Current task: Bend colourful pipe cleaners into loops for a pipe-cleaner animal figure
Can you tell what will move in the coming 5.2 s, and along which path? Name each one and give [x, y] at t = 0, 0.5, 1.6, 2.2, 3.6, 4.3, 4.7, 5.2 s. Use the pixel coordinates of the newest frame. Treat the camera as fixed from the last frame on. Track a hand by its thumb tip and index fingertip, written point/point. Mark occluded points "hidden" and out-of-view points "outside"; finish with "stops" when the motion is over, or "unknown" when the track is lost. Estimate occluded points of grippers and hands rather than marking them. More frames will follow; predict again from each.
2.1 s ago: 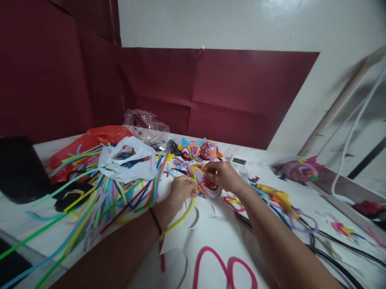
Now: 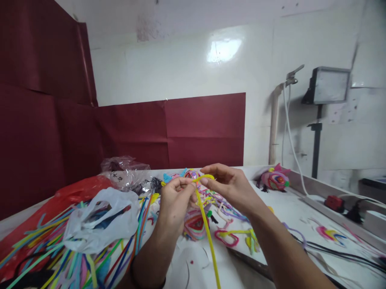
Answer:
yellow pipe cleaner: [198, 193] [199, 196] [200, 190] [201, 191] [205, 195] [208, 194] stops
left hand: [197, 185]/[194, 183] [198, 185]/[194, 184] [196, 180]/[192, 181] [197, 183]/[192, 182] [198, 184]/[193, 184] [209, 187]/[202, 188] [210, 187]/[204, 190] [211, 188]/[206, 193]
right hand: [202, 181]/[201, 175] [206, 188]/[209, 191] [198, 182]/[206, 185] [198, 181]/[206, 186] [202, 191]/[204, 189] [206, 187]/[206, 186] stops

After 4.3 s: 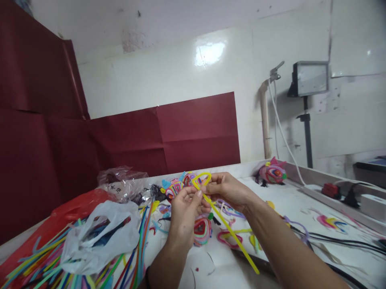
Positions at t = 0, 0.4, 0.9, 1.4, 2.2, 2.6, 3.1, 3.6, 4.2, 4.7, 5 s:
yellow pipe cleaner: [205, 197] [205, 197] [205, 197] [204, 197] [203, 195] [203, 196] [195, 203] stops
left hand: [204, 190]/[199, 192] [206, 190]/[200, 193] [207, 191]/[203, 197] [203, 190]/[201, 195] [202, 190]/[200, 195] [202, 191]/[199, 196] [194, 188]/[194, 186] [194, 190]/[197, 187] [192, 188]/[193, 185] [195, 190]/[197, 185] [194, 190]/[197, 185]
right hand: [202, 190]/[202, 190] [202, 190]/[202, 189] [202, 192]/[203, 191] [201, 189]/[204, 191] [200, 184]/[203, 186] [200, 179]/[205, 183] [198, 187]/[199, 194] [200, 186]/[199, 192] [195, 190]/[199, 193] [198, 187]/[201, 193] [200, 187]/[201, 194]

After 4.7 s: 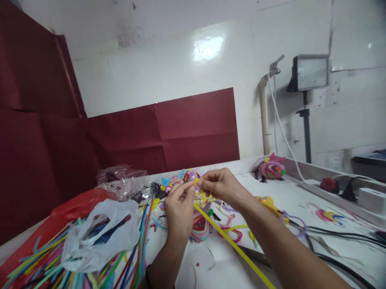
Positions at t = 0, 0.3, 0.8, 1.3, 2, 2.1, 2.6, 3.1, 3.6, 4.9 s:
yellow pipe cleaner: [195, 202] [195, 202] [195, 201] [206, 196] [202, 192] [202, 192] [201, 190] [200, 189] stops
left hand: [195, 187]/[197, 182] [194, 187]/[197, 182] [194, 185]/[193, 180] [209, 192]/[207, 202] [206, 191]/[204, 196] [206, 191]/[205, 196] [206, 190]/[205, 194] [206, 190]/[205, 197] [206, 189]/[206, 196] [202, 188]/[202, 188]
right hand: [198, 184]/[201, 190] [200, 184]/[200, 191] [200, 181]/[201, 189] [203, 172]/[206, 177] [201, 181]/[205, 182] stops

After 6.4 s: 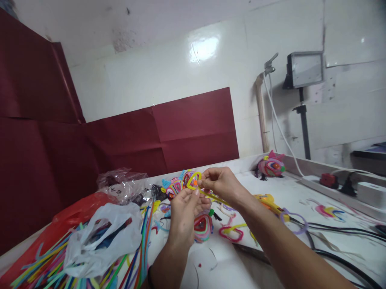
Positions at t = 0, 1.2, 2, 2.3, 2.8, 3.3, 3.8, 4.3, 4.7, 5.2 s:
yellow pipe cleaner: [197, 189] [197, 189] [194, 187] [195, 188] [196, 189] [199, 194] [199, 195] [197, 190] [189, 180] [184, 179]
left hand: [202, 189]/[199, 193] [201, 187]/[198, 194] [197, 187]/[197, 193] [198, 189]/[198, 194] [199, 191]/[197, 199] [200, 196]/[195, 203] [200, 199]/[195, 206] [199, 200]/[192, 205] [191, 188]/[189, 198] [185, 187]/[186, 193]
right hand: [198, 184]/[202, 185] [198, 183]/[202, 185] [195, 195]/[200, 193] [197, 194]/[201, 193] [200, 194]/[204, 196] [202, 200]/[201, 199] [198, 197]/[204, 202] [197, 195]/[202, 203] [194, 188]/[198, 190] [186, 187]/[191, 192]

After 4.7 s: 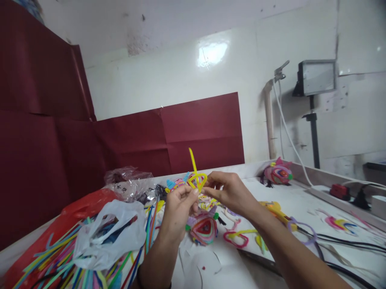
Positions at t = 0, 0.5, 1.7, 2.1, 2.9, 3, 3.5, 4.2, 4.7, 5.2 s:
left hand: [200, 189]/[197, 199] [194, 187]/[194, 193] [197, 190]/[196, 199] [200, 192]/[197, 201] [200, 188]/[198, 191] [199, 187]/[197, 186] [199, 187]/[195, 188] [197, 185]/[192, 189] [196, 184]/[192, 187] [197, 184]/[193, 186]

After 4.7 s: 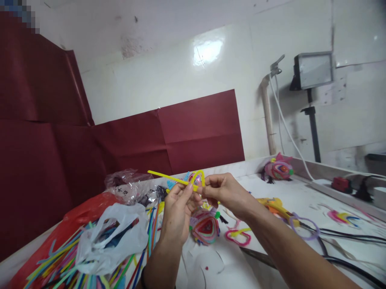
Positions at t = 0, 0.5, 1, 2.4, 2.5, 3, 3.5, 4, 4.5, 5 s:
left hand: [194, 184]/[191, 188] [196, 185]/[192, 186] [195, 183]/[192, 188] [196, 186]/[196, 190] [195, 186]/[196, 192] [196, 186]/[195, 192] [199, 186]/[199, 193] [199, 188]/[199, 194] [197, 193]/[203, 196] [196, 187]/[196, 188]

